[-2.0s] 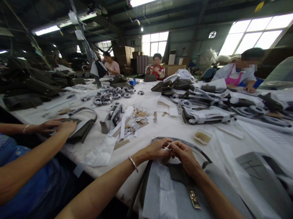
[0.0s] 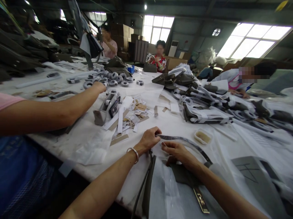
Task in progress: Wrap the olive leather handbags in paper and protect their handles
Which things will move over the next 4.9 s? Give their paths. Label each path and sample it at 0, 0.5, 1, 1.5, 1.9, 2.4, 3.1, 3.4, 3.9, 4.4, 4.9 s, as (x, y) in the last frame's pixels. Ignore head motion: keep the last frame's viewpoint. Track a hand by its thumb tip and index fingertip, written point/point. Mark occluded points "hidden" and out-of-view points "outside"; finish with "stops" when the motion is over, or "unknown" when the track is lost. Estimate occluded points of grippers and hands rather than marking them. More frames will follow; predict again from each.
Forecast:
olive handbag wrapped in white paper: (185, 190) (186, 197) (188, 201) (187, 193) (187, 193) (188, 195) (189, 197) (189, 197) (187, 193) stops
bunch of brown and white hang tags: (170, 159) (170, 155) (171, 156) (173, 150) (173, 154) (175, 156) (174, 158) (174, 158) (175, 159) (170, 154) (170, 151)
left hand: (158, 138)/(162, 135) (167, 132)/(165, 132) (169, 139)/(170, 139) (161, 130)/(161, 134) (159, 133)/(159, 134) (158, 137)/(160, 136) (164, 142)/(164, 138) (167, 140)/(168, 139) (162, 133)/(162, 133) (163, 130)/(162, 132) (161, 140)/(163, 143)
right hand: (161, 148)/(161, 147) (167, 143)/(167, 139) (165, 146)/(164, 142) (168, 142)/(171, 144) (169, 147)/(172, 147) (173, 148)/(175, 146) (169, 149)/(173, 150) (169, 148)/(173, 149) (169, 148)/(173, 148) (169, 147)/(173, 150) (171, 143)/(176, 145)

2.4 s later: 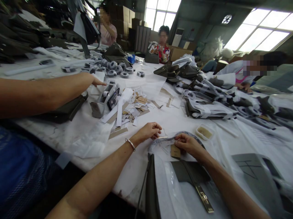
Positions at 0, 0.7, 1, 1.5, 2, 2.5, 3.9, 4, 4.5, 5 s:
bunch of brown and white hang tags: (175, 151) (174, 153) (174, 153) (175, 154) (171, 149) (170, 146) (173, 148) (172, 147) (175, 147) (180, 152)
left hand: (159, 131)/(161, 131) (164, 136)/(165, 133) (167, 135)/(169, 133) (163, 127)/(163, 128) (165, 125)/(163, 126) (162, 135)/(163, 137) (169, 138)/(169, 140) (170, 139)/(169, 141) (166, 139)/(164, 136) (163, 134)/(164, 134)
right hand: (174, 143)/(176, 141) (169, 143)/(173, 145) (169, 143)/(173, 143) (169, 143)/(173, 142) (170, 142)/(174, 144) (172, 138)/(177, 140) (172, 138)/(172, 135) (173, 137)/(172, 134) (174, 136)/(174, 136) (171, 139)/(170, 137)

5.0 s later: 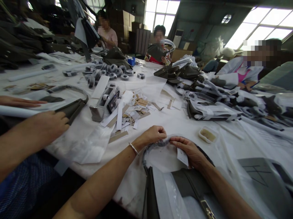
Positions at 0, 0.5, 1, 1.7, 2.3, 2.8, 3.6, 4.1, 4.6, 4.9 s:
olive handbag wrapped in white paper: (188, 193) (188, 194) (188, 194) (188, 194) (188, 193) (188, 193) (187, 192) (182, 173) (183, 178) (183, 181)
bunch of brown and white hang tags: (183, 156) (184, 158) (184, 159) (183, 161) (183, 162) (182, 162) (177, 155) stops
left hand: (165, 137)/(166, 138) (168, 147)/(171, 144) (171, 142)/(171, 141) (173, 142)/(170, 140) (168, 139)/(168, 139) (167, 138)/(169, 139) (172, 130)/(168, 135) (177, 157)/(174, 151) (174, 153)/(175, 148) (176, 156)/(174, 150)
right hand: (173, 143)/(172, 140) (173, 143)/(172, 143) (172, 146)/(171, 145) (171, 146)/(168, 142) (171, 145)/(167, 139) (171, 145)/(167, 138) (175, 142)/(178, 141) (166, 124)/(165, 124) (136, 108)/(135, 110) (141, 102)/(140, 105)

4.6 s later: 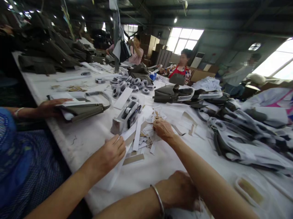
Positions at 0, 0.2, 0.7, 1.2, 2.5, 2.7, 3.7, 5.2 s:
bunch of brown and white hang tags: (204, 208) (206, 208) (203, 204) (205, 206) (191, 177) (195, 180) (177, 194) (170, 180)
left hand: (202, 206)/(202, 197) (206, 212)/(201, 199) (200, 202)/(200, 199) (197, 198)/(204, 198) (199, 172)/(201, 173) (198, 168)/(199, 170) (171, 181)/(166, 184) (165, 183)/(172, 169)
right hand: (156, 128)/(154, 129) (163, 123)/(160, 125) unknown

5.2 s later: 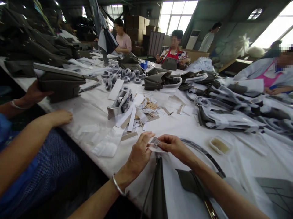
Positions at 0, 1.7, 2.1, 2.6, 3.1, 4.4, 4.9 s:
olive handbag wrapped in white paper: (192, 193) (193, 197) (195, 197) (202, 205) (223, 208) (209, 212) outside
bunch of brown and white hang tags: (155, 144) (159, 145) (147, 144) (159, 136) stops
left hand: (151, 146)/(156, 136) (155, 144)/(152, 150) (139, 139)/(138, 139) outside (182, 195)/(193, 193) (171, 204)/(185, 196) (174, 193)/(183, 192)
right hand: (157, 144)/(157, 144) (157, 150)/(158, 150) (165, 146)/(164, 153) (166, 155)/(165, 156) (189, 167)/(189, 170) outside/(157, 218) outside

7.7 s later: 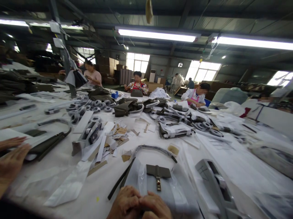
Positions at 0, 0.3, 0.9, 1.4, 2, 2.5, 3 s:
left hand: (140, 207)/(140, 213) (136, 195)/(137, 197) (143, 204)/(141, 208) (135, 205)/(140, 206) (139, 188)/(140, 180) (141, 209)/(147, 204) (142, 207)/(146, 205)
right hand: (144, 211)/(141, 214) outside outside (143, 197)/(145, 207) (145, 180)/(146, 186) (147, 176)/(148, 181) (148, 193)/(143, 190)

